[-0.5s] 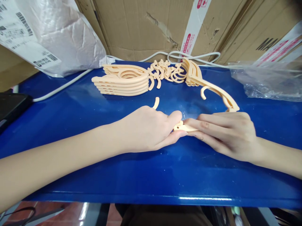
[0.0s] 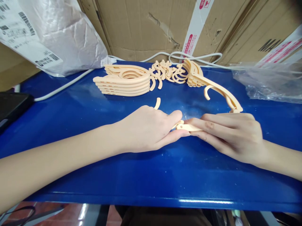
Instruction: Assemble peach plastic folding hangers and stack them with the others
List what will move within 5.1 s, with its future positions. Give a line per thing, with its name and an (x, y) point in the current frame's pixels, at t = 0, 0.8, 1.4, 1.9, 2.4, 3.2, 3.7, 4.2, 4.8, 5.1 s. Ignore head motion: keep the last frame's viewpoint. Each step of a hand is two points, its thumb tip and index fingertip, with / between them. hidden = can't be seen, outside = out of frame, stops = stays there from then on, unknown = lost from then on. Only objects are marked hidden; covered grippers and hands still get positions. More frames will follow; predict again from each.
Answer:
peach folding hanger: (229, 102) (226, 106) (225, 106) (217, 110) (229, 103) (217, 110) (207, 124) (213, 139) (205, 142) (203, 139)
small peach hanger extension arm: (178, 123) (179, 123) hidden hidden (174, 123) hidden hidden hidden hidden (174, 116)
left hand: (188, 132)/(170, 127) (187, 133)/(166, 128) (190, 132)/(170, 128) (187, 132)/(167, 127) (186, 130)/(168, 129) (185, 133)/(167, 129) (188, 140)/(171, 136) (196, 176)/(173, 157) (192, 131)/(179, 115) (193, 128)/(176, 108)
right hand: (197, 132)/(189, 124) (199, 131)/(190, 124) (198, 130)/(188, 125) (197, 132)/(184, 126) (197, 130)/(188, 122) (195, 132)/(184, 124) (212, 113)/(206, 116) (222, 119)/(214, 132) (217, 157)/(224, 150) (209, 147)/(219, 146)

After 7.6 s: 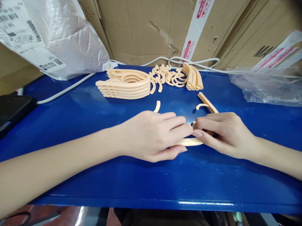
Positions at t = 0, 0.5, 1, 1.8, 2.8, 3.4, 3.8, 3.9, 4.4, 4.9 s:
small peach hanger extension arm: (193, 124) (191, 128) (189, 131) hidden hidden hidden hidden hidden hidden hidden
left hand: (185, 147)/(183, 136) (185, 147)/(182, 137) (183, 146)/(181, 135) (178, 137)/(181, 133) (181, 141)/(177, 139) (181, 141)/(173, 140) (181, 143)/(175, 138) (181, 143)/(175, 138) (179, 143)/(177, 136) (180, 143)/(177, 136)
right hand: (194, 133)/(207, 140) (193, 131)/(198, 135) (193, 132)/(196, 132) (191, 127)/(193, 126) (195, 121)/(197, 123) (194, 121)/(195, 122) (191, 124)/(191, 123) (191, 125)/(189, 124) (189, 133)/(188, 127) (190, 132)/(188, 128)

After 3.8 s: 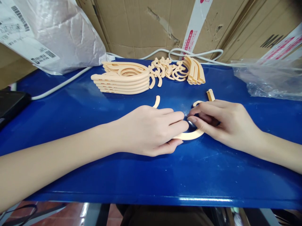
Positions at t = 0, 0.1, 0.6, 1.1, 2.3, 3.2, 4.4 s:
right hand: (192, 120)/(191, 119) (192, 120)/(190, 119) (190, 128)/(188, 123) (190, 128)/(188, 124) (192, 125)/(188, 122) (191, 124)/(187, 122) (191, 122)/(187, 120)

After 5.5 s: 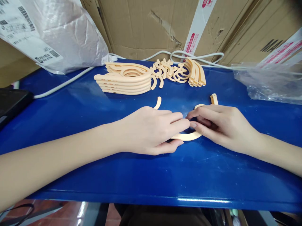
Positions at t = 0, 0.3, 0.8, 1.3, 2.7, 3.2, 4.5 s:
peach folding hanger: (194, 135) (194, 135) (194, 135) (194, 136) (204, 143) (206, 147) (214, 128)
left hand: (180, 140)/(177, 133) (179, 140)/(177, 132) (178, 139)/(178, 132) (178, 138)/(177, 132) (185, 146)/(173, 143) (188, 147)/(177, 144) (182, 131)/(182, 127)
right hand: (192, 124)/(188, 121) (191, 124)/(188, 122) (191, 125)/(188, 122) (191, 125)/(187, 123) (198, 159)/(205, 144) (201, 157)/(208, 149) (201, 140)/(197, 132)

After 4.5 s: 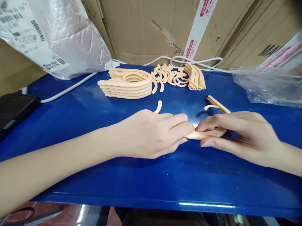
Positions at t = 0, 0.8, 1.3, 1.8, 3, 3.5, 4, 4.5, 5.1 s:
peach folding hanger: (212, 132) (211, 133) (213, 136) (215, 133) (214, 139) (214, 137) (223, 135) (227, 128) (220, 136)
small peach hanger extension arm: hidden (190, 131) (187, 129) (185, 126) (184, 141) (185, 136) (196, 134) (180, 95) (180, 103)
left hand: (182, 135)/(182, 131) (186, 139)/(188, 126) (185, 140)/(191, 129) (184, 137)/(185, 127) (186, 138)/(176, 146) (188, 125)/(176, 141) (185, 124)/(177, 135) (172, 90)/(166, 106) (175, 103)/(180, 100)
right hand: (200, 144)/(197, 136) (201, 147)/(207, 142) (204, 156)/(208, 143) (211, 150)/(204, 138) (206, 160)/(206, 150) (205, 157)/(207, 149) (214, 152)/(208, 138) (213, 139)/(203, 89) (207, 147)/(217, 141)

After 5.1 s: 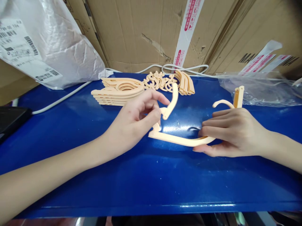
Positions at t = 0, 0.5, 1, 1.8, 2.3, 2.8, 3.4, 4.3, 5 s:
peach folding hanger: (208, 138) (208, 131) (207, 131) (211, 137) (207, 150) (195, 168) (188, 166) (193, 162) (198, 172)
small peach hanger extension arm: (168, 110) (178, 130) (180, 134) (169, 127) (173, 129) (178, 130) (192, 136) (198, 143) (204, 157)
small peach hanger extension arm: (151, 112) (151, 112) (151, 112) (151, 112) (151, 112) (151, 112) (151, 112) (151, 112) (143, 129)
left hand: (163, 110)/(168, 108) (168, 122)/(178, 130) (167, 122)/(178, 132) (169, 137)/(175, 135) (169, 134)/(178, 133) (170, 138)/(179, 138) (179, 150)/(189, 143) (175, 157)/(187, 155) (188, 197)/(186, 167)
right hand: (196, 149)/(205, 142) (193, 145)/(203, 132) (192, 146)/(195, 129) (199, 156)/(197, 132) (212, 183)/(195, 144) (202, 220)/(195, 174) (190, 210)/(192, 181) (187, 112)/(169, 113) (157, 129)/(151, 127)

